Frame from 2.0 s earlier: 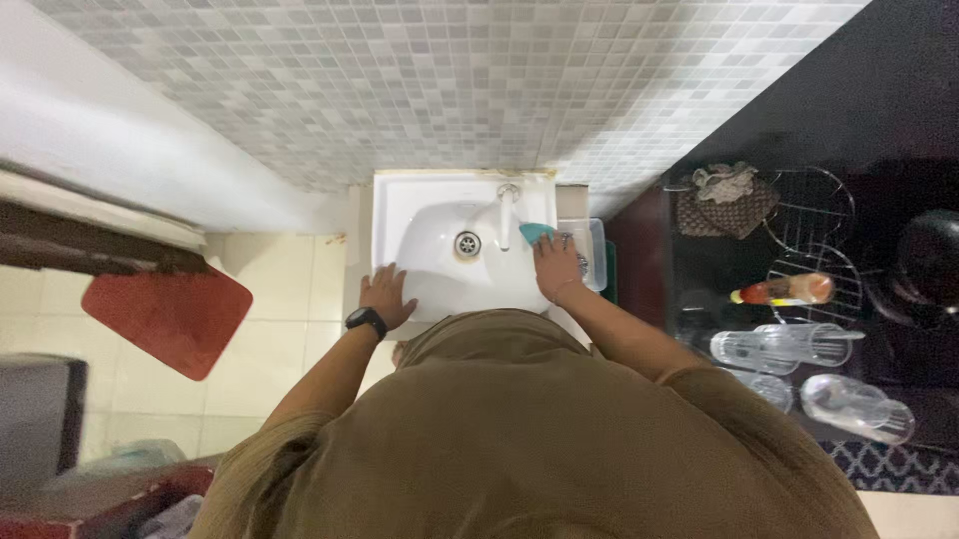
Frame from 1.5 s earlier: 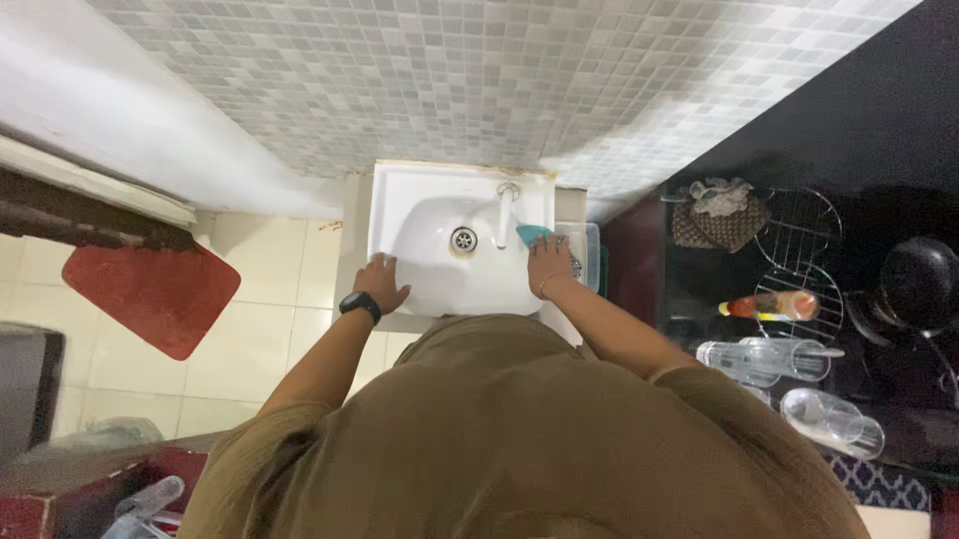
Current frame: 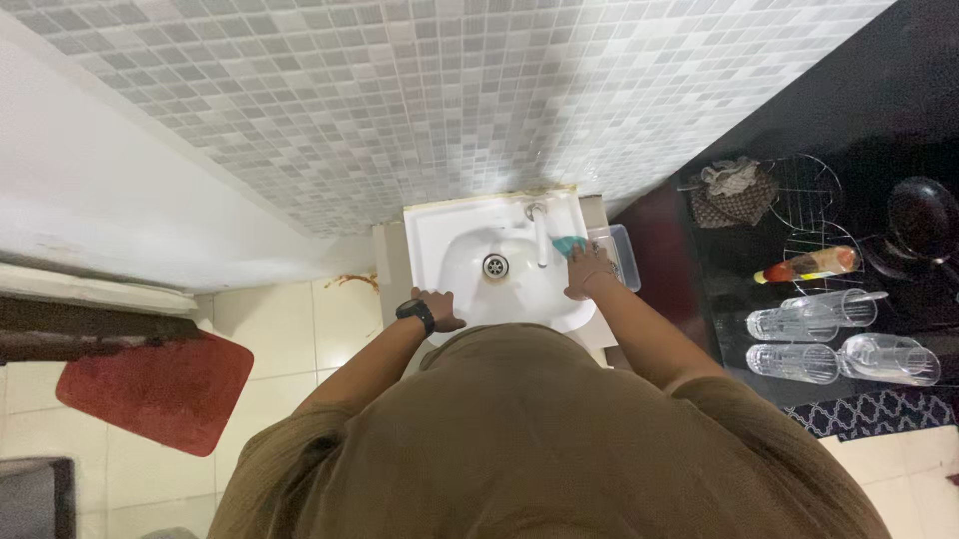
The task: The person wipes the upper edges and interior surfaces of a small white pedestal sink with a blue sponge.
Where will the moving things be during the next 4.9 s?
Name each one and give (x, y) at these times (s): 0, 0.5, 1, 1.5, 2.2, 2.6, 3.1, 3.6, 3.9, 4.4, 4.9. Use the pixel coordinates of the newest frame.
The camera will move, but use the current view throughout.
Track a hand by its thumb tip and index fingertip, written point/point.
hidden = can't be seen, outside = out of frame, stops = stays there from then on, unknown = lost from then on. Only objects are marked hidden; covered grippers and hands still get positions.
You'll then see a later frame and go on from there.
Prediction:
blue sponge: (569, 246) (570, 214) (577, 224) (586, 270) (569, 208) (573, 215) (580, 246) stops
left hand: (464, 325)/(446, 304) (455, 312)/(444, 283) (450, 318)/(443, 282) (450, 318)/(442, 286) (449, 316)/(442, 281) (449, 317)/(443, 282) (449, 317)/(441, 281) (447, 316)/(438, 280) (448, 316)/(439, 282) stops
right hand: (569, 291)/(571, 252) (571, 255)/(573, 220) (569, 269)/(577, 231) (576, 312)/(587, 276) (562, 250)/(569, 213) (567, 259)/(574, 221) (581, 294)/(580, 253) (578, 294)/(575, 253) stops

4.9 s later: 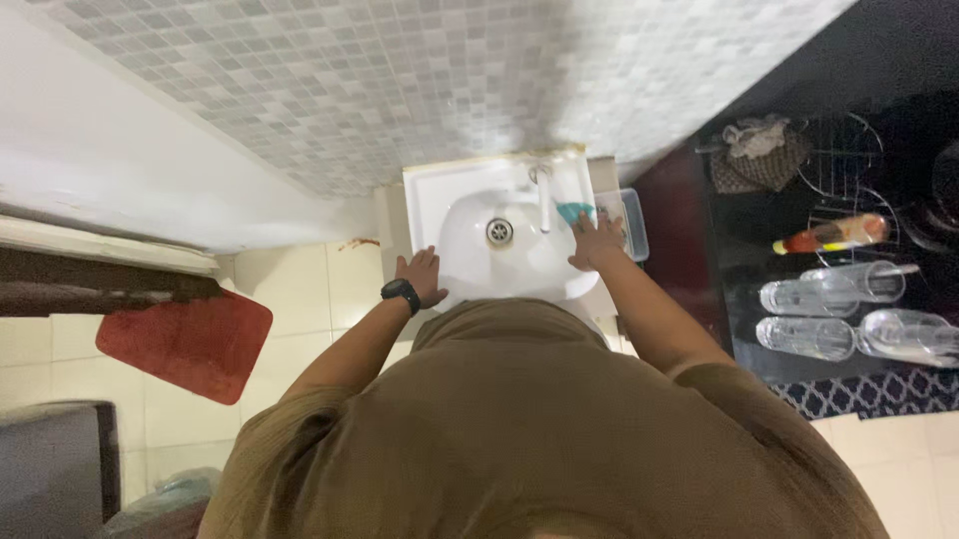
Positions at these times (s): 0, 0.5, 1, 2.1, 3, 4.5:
blue sponge: (575, 213) (571, 211) (565, 213) (563, 219) (562, 216) (562, 194)
left hand: (444, 293)/(434, 256) (450, 301)/(435, 269) (455, 302)/(433, 271) (458, 305)/(432, 270) (459, 302)/(436, 268) (458, 307)/(433, 277)

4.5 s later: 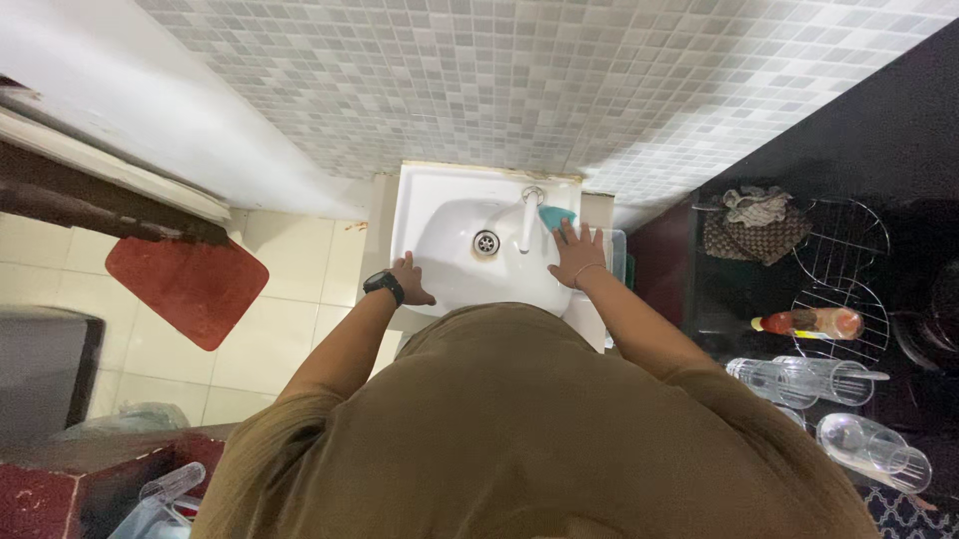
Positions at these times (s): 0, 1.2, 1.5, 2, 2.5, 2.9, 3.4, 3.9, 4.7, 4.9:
blue sponge: (556, 217) (553, 191) (560, 195) (560, 204) (556, 212) (558, 203) (556, 197) (555, 216) (553, 208) (553, 206)
left hand: (432, 304)/(415, 271) (434, 305)/(418, 270) (359, 330)/(378, 305) (424, 272)/(412, 242) (426, 278)/(416, 245) (424, 276)/(415, 250) (429, 284)/(418, 257) stops
right hand: (550, 269)/(556, 228) (545, 245)/(553, 202) (554, 249)/(558, 205) (551, 257)/(558, 214) (552, 268)/(556, 224) (552, 256)/(558, 214) (548, 249)/(556, 207) (550, 269)/(556, 227) (549, 263)/(553, 218) (549, 263)/(553, 217)

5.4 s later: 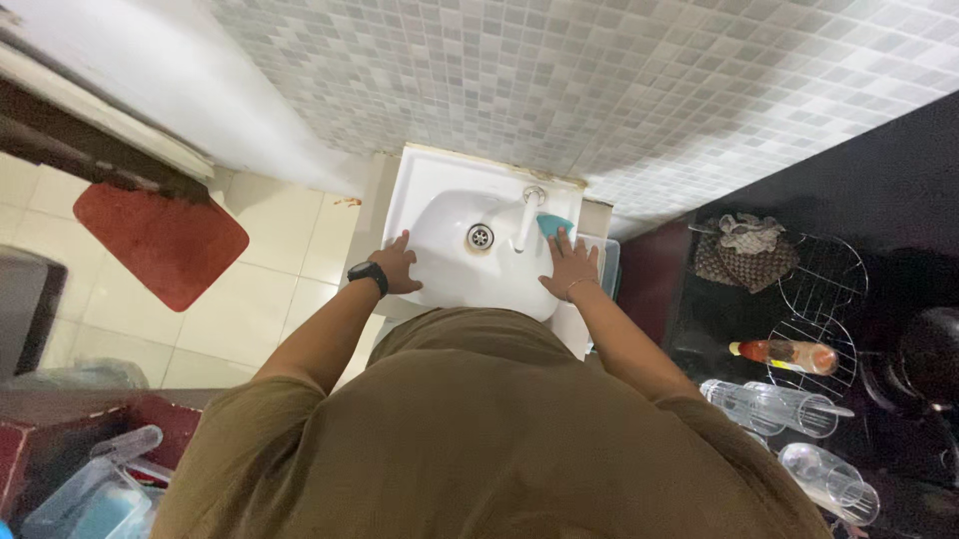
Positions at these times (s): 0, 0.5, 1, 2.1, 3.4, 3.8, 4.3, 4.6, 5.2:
blue sponge: (553, 226) (555, 226) (565, 222) (542, 248) (548, 251) (549, 250) (553, 247) stops
left hand: (418, 288)/(412, 260) (421, 285)/(412, 264) (416, 285)/(413, 261) (402, 285)/(395, 271) (394, 298)/(395, 280) (396, 298)/(392, 280) (397, 293)/(389, 276) (400, 293)/(393, 273) (401, 294)/(397, 269)
right hand: (541, 280)/(552, 236) (543, 281)/(553, 236) (541, 267)/(564, 226) (527, 302)/(539, 257) (526, 304)/(545, 260) (524, 300)/(547, 258) (525, 299)/(550, 256) stops

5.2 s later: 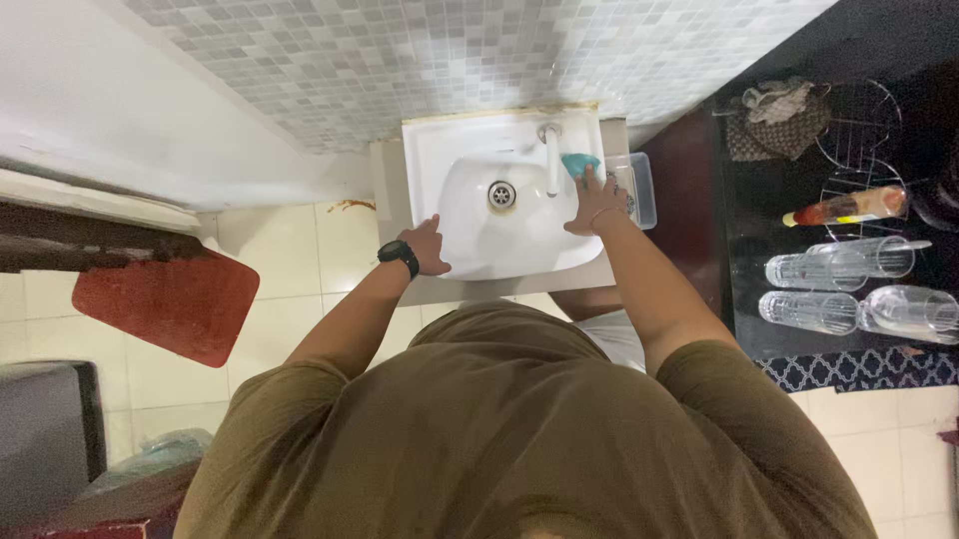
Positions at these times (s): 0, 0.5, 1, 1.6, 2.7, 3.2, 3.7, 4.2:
blue sponge: (580, 165) (585, 171) (582, 154) (580, 151) (571, 144) (572, 146) (564, 128) (550, 106)
left hand: (443, 268)/(430, 245) (440, 241)/(437, 212) (439, 228)/(434, 209) (438, 228)/(429, 206) (448, 234)/(428, 204) (441, 243)/(425, 211) (437, 233)/(423, 212) (434, 239)/(414, 215)
right hand: (567, 229)/(580, 174) (560, 223)/(584, 180) (563, 216)/(584, 162) (563, 217)/(583, 160) (557, 217)/(574, 158) (560, 216)/(576, 156) (554, 188)/(567, 136) (547, 172)/(554, 126)

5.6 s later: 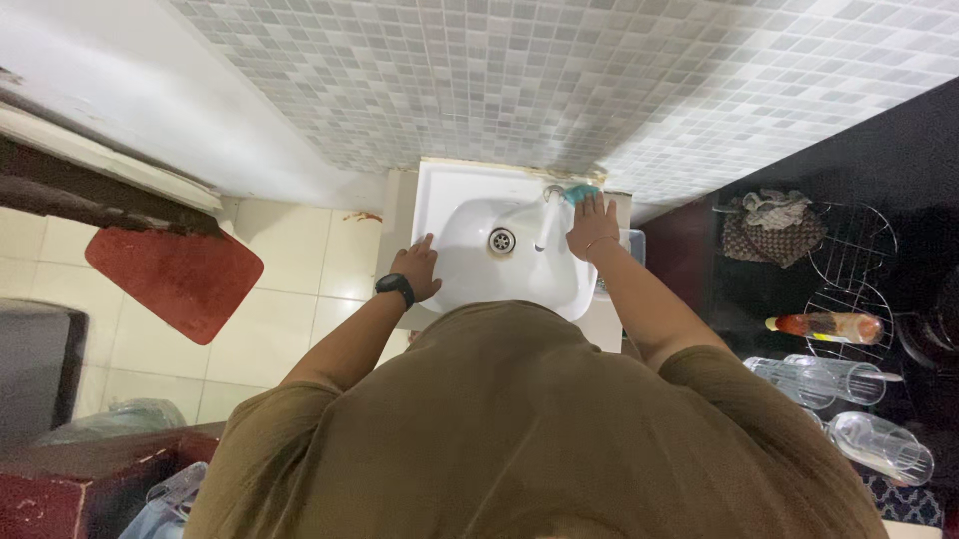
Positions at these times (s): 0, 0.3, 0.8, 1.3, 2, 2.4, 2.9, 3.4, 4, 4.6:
blue sponge: (581, 195) (579, 222) (576, 243) (575, 203) (579, 255) (575, 245) (574, 207) (577, 214) (573, 262) (574, 257)
right hand: (572, 231)/(581, 199) (567, 265)/(581, 231) (558, 279)/(580, 251) (568, 244)/(571, 206) (559, 304)/(577, 262) (557, 290)/(573, 250) (558, 252)/(573, 212) (558, 260)/(575, 219) (555, 308)/(572, 267) (555, 304)/(574, 264)

